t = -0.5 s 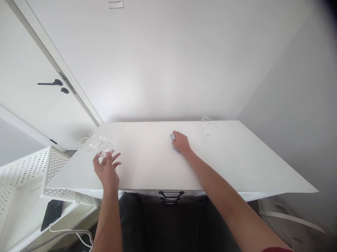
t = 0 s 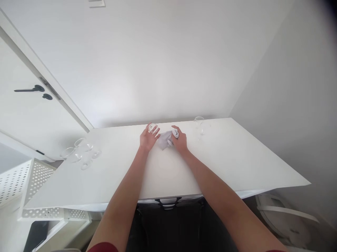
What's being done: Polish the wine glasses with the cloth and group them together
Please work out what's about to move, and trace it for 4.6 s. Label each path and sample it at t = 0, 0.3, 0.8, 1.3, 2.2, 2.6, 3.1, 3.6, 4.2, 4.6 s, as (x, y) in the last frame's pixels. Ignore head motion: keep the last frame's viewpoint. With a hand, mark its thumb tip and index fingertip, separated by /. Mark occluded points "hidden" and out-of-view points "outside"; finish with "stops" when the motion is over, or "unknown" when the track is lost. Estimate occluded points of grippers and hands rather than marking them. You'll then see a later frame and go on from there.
light grey cloth: (166, 139) (169, 137) (168, 139) (165, 140) (166, 133) stops
clear wine glass: (153, 130) (153, 130) (151, 129) (158, 130) (159, 131) (162, 129) (161, 130) stops
left hand: (149, 126)/(151, 123) (149, 126)/(151, 123) (148, 126)/(148, 122) (159, 128)/(160, 124) (164, 131)/(163, 127) (165, 132)/(164, 125) (163, 131)/(163, 126) stops
right hand: (172, 134)/(171, 128) (173, 132)/(174, 131) (172, 131)/(175, 125) (169, 134)/(170, 124) (162, 139)/(162, 125) (166, 134)/(167, 124) (167, 134)/(168, 124) (165, 135)/(167, 125) (165, 139)/(165, 127) (167, 137)/(166, 127)

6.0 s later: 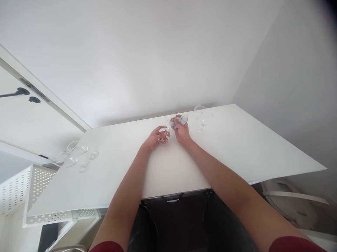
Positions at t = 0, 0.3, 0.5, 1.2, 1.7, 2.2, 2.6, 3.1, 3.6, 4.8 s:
light grey cloth: (178, 122) (177, 122) (170, 120) (165, 126) (169, 124) (171, 122) (167, 122) (163, 128) (159, 135) (165, 129)
clear wine glass: (166, 129) (161, 122) (164, 124) (163, 129) (166, 126) (167, 125) (164, 124) (165, 122) (159, 125) (153, 125)
left hand: (166, 133)/(167, 128) (163, 129)/(162, 123) (166, 131)/(167, 128) (168, 135)/(166, 138) (170, 135)/(169, 139) (170, 135)/(171, 138) (168, 132)/(168, 135) (163, 133)/(162, 125) (159, 125)/(160, 120) (159, 128)/(151, 119)
right hand: (176, 118)/(177, 118) (180, 116)/(173, 116) (181, 115)/(167, 118) (167, 123)/(165, 126) (171, 120)/(170, 123) (172, 119)/(172, 123) (169, 120)/(165, 124) (166, 122)/(164, 125) (156, 132)/(157, 131) (165, 124)/(165, 124)

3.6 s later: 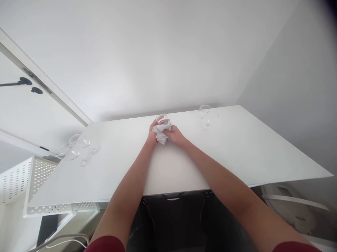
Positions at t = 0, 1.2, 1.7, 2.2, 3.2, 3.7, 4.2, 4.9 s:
light grey cloth: (162, 133) (168, 127) (172, 126) (170, 127) (166, 127) (173, 121) (172, 125) (166, 130)
clear wine glass: (163, 122) (157, 122) (152, 122) (154, 126) (151, 120) (158, 118) (169, 122) (165, 125)
left hand: (163, 122)/(164, 117) (163, 125)/(155, 116) (163, 122)/(162, 122) (167, 125)/(164, 123) (162, 122)/(159, 122) (167, 124)/(167, 125) (174, 134)/(172, 139) (171, 130)/(168, 128)
right hand: (160, 129)/(160, 128) (169, 122)/(169, 122) (172, 123)/(173, 120) (171, 120)/(167, 120) (163, 128)/(164, 120) (176, 117)/(174, 115) (168, 123)/(168, 118) (162, 134)/(159, 129)

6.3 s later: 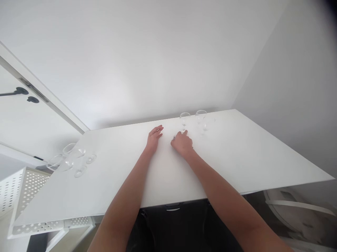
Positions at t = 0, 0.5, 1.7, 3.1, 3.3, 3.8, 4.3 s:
light grey cloth: (174, 139) (176, 137) (164, 140) (164, 141) (165, 143) (161, 133) (168, 130)
clear wine glass: (78, 152) (78, 152) (78, 152) (88, 144) (103, 134) (130, 125) (151, 127)
left hand: (161, 131)/(164, 129) (162, 130)/(164, 130) (100, 141)/(113, 136) (84, 149)/(85, 141) (98, 139)/(98, 132) (124, 127)/(127, 124) (148, 124)/(150, 129)
right hand: (176, 141)/(180, 136) (178, 139)/(182, 134) (164, 144)/(162, 143) (161, 141)/(162, 140) (163, 135)/(163, 136) (167, 133)/(169, 132) (172, 129)/(178, 131)

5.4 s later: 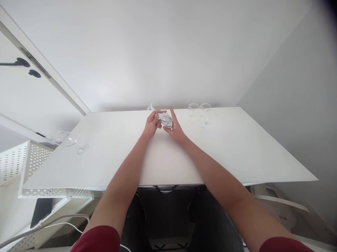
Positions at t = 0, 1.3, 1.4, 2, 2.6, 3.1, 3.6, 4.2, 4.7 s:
light grey cloth: (167, 121) (167, 119) (165, 122) (167, 120) (169, 119) (174, 120) (170, 120) (173, 114) (169, 115)
clear wine glass: (161, 117) (163, 116) (161, 117) (162, 115) (165, 115) (166, 117) (162, 124) (156, 114) (161, 119)
left hand: (159, 113)/(163, 113) (163, 115)/(164, 114) (162, 114)/(163, 115) (162, 116)/(165, 113) (163, 117)/(164, 110) (158, 115)/(163, 113) (164, 125)/(169, 120) (154, 122)/(156, 105) (161, 119)/(162, 107)
right hand: (164, 128)/(169, 108) (166, 128)/(167, 110) (165, 130)/(163, 112) (166, 127)/(171, 109) (167, 127)/(170, 110) (176, 125)/(175, 114) (172, 124)/(173, 114) (177, 116)/(179, 116) (179, 112)/(173, 117)

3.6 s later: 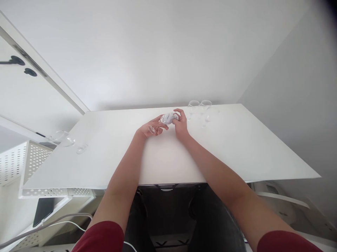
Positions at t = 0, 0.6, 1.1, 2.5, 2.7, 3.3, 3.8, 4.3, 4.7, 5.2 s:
light grey cloth: (170, 118) (172, 112) (169, 113) (168, 122) (169, 123) (169, 126) (167, 124) (168, 120) (165, 121) (169, 117)
clear wine glass: (162, 122) (155, 112) (161, 117) (166, 120) (167, 122) (167, 123) (167, 120) (168, 117) (168, 115) (173, 113)
left hand: (164, 123)/(169, 118) (154, 120)/(155, 103) (161, 118)/(162, 105) (167, 122)/(164, 110) (168, 126)/(169, 116) (167, 128)/(162, 127) unknown
right hand: (172, 122)/(173, 112) (177, 114)/(179, 114) (179, 110)/(173, 115) (170, 115)/(173, 111) (172, 114)/(174, 114) (172, 115)/(169, 115) (167, 122)/(165, 117) (170, 115)/(167, 114) (164, 118)/(165, 114) (171, 112)/(167, 114)

